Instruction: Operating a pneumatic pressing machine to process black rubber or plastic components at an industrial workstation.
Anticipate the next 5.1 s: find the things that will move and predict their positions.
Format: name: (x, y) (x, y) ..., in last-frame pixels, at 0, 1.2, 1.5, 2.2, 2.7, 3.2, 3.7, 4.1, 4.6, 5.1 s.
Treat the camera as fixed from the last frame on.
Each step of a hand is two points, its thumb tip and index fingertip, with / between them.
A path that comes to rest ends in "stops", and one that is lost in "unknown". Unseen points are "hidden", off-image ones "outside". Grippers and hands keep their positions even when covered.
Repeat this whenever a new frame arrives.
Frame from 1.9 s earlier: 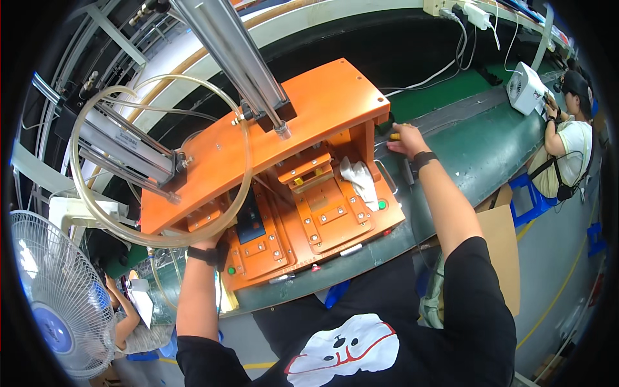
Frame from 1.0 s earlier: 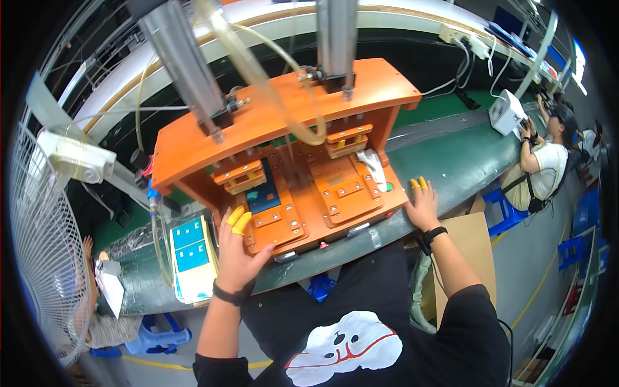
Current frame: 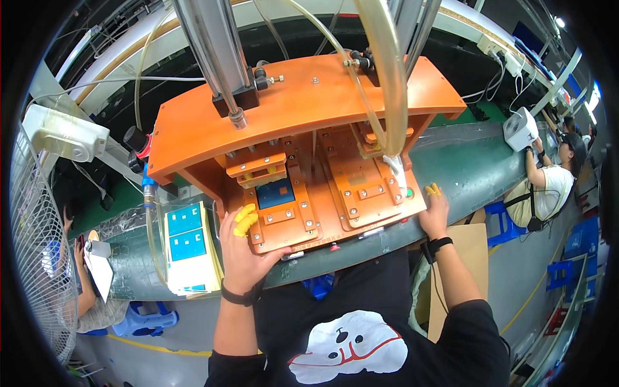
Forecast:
black plastic frame panel: hidden hidden hidden (467, 114) (467, 114) (467, 114) (467, 114) (467, 114) (452, 106) (595, 253)
left hand: (288, 251)/(255, 214) (290, 249)/(259, 210) (288, 250)/(260, 219) (287, 251)/(257, 217) (285, 252)/(253, 221) (279, 251)/(251, 214) (277, 252)/(249, 219) (262, 244)/(238, 216) (251, 244)/(229, 215) (254, 240)/(236, 209)
right hand: (420, 201)/(429, 191) (422, 201)/(429, 191) (421, 202)/(429, 193) (420, 202)/(428, 193) (419, 202)/(428, 193) (418, 201)/(426, 191) (417, 202)/(426, 193) (432, 154)/(437, 145) (432, 126)/(430, 126) (498, 193)/(491, 191)

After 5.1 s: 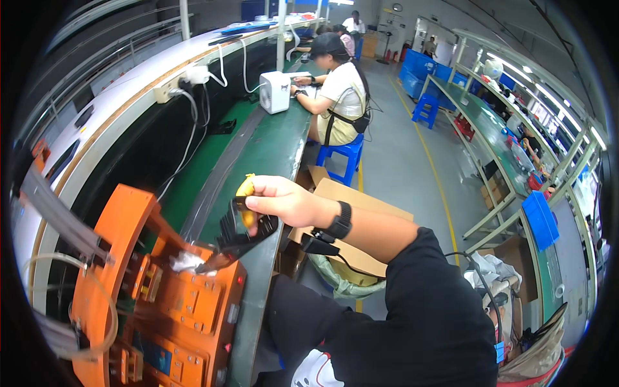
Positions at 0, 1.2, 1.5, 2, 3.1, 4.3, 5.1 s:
black plastic frame panel: (235, 237) (154, 379) (162, 376) (162, 376) (162, 376) (215, 202) hidden
blue adhesive film: (154, 353) hidden hidden hidden hidden (208, 204) hidden
blue adhesive film: outside outside outside outside hidden (156, 352) (157, 351)
right hand: (246, 203)/(240, 208) (197, 382)/(169, 367) outside outside outside (250, 193)/(244, 196) (197, 195)/(196, 192)

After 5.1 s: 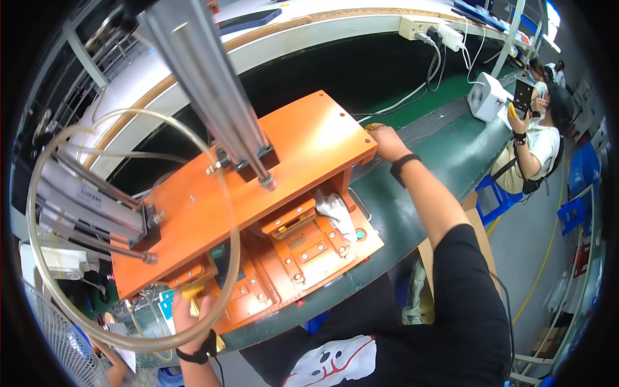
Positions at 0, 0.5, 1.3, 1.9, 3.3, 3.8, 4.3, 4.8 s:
black plastic frame panel: hidden (412, 232) (220, 276) (226, 274) (226, 274) (226, 274) (226, 274) (222, 279)
blue adhesive film: (168, 304) (168, 304) (168, 304) (177, 312) (253, 345) (300, 344) (279, 343) (258, 340)
pale yellow backing sheet: (187, 326) (187, 326) (187, 326) (184, 328) (286, 335) (422, 307) hidden hidden
left hand: (206, 300)/(200, 290) (226, 345)/(210, 336) (218, 345)/(206, 341) (195, 348)/(194, 345) (237, 362)/(232, 354) (276, 355)/(274, 351) (266, 353)/(262, 348) (248, 356)/(241, 349)
right hand: (365, 143)/(366, 139) (497, 209)/(485, 214) (245, 317)/(228, 299) (232, 357)/(212, 344) (306, 334)/(308, 330) (420, 316)/(414, 315) (418, 286)/(413, 290) (245, 317)/(237, 304)

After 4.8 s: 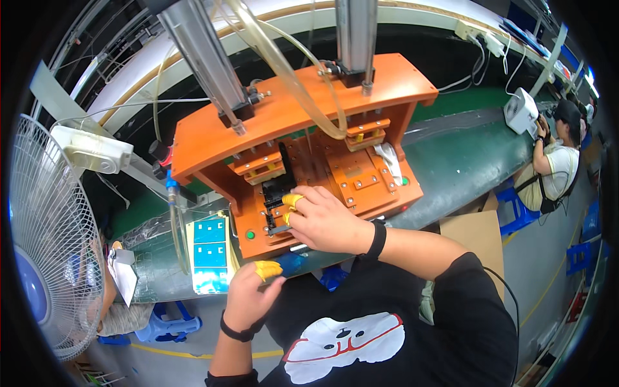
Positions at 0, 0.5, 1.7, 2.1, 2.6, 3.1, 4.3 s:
black plastic frame panel: (278, 192) (436, 213) hidden hidden hidden hidden hidden
blue adhesive film: (293, 263) (286, 211) (282, 193) (281, 179) stops
left hand: (277, 279)/(273, 268) (264, 188)/(261, 176) (269, 189)/(264, 175) (277, 234)/(263, 207) (291, 240)/(265, 210) (283, 240)/(257, 210) (290, 235)/(259, 205)
right hand: (291, 231)/(289, 214) (498, 194)/(486, 185) (420, 162)/(418, 160) (424, 193)/(434, 176) (419, 194)/(432, 180) stops

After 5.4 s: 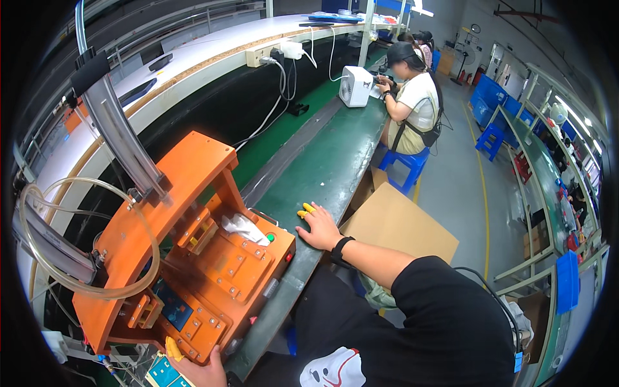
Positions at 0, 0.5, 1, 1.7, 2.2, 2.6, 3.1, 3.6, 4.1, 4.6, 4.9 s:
black plastic frame panel: hidden hidden hidden hidden hidden hidden hidden hidden (249, 153) (263, 174) (313, 182)
left hand: (216, 346)/(172, 340) (218, 346)/(168, 345) (218, 346)/(169, 345) (215, 346)/(172, 345) (216, 345)/(172, 344) (217, 346)/(170, 344) (218, 347)/(171, 344) (218, 346)/(172, 341) (207, 358)/(170, 350) (205, 353)/(173, 347) outside

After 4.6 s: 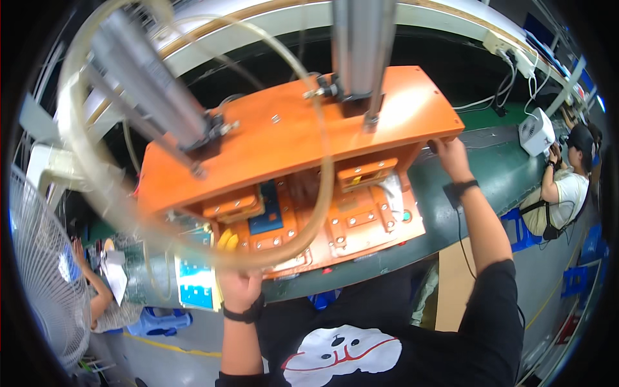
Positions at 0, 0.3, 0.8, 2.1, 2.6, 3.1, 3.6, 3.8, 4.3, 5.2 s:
black plastic frame panel: (431, 146) (481, 205) (269, 239) (265, 228) (265, 228) (265, 228) (265, 228) (265, 228) (279, 248) (437, 144)
blue adhesive film: (265, 211) (265, 211) (265, 211) hidden hidden hidden hidden hidden hidden (427, 137)
blue adhesive film: (198, 295) (198, 295) (198, 295) (198, 295) (198, 295) (200, 291) (149, 280) (166, 312) (258, 297) (261, 205)
left hand: (260, 267)/(233, 237) (205, 285)/(200, 274) (223, 306)/(211, 295) (230, 300)/(217, 289) (229, 298)/(215, 284) (225, 296)/(210, 283) (138, 284)/(128, 280) (172, 324)/(159, 313) (240, 257)/(232, 241) (238, 173)/(234, 162)
right hand: (440, 139)/(439, 135) (529, 234)/(522, 225) (297, 280)/(284, 278) (242, 297)/(236, 267) (243, 310)/(239, 299) (248, 305)/(243, 298) (242, 309)/(237, 298) (257, 316)/(249, 309) (323, 277)/(319, 259) (455, 166)/(450, 163)

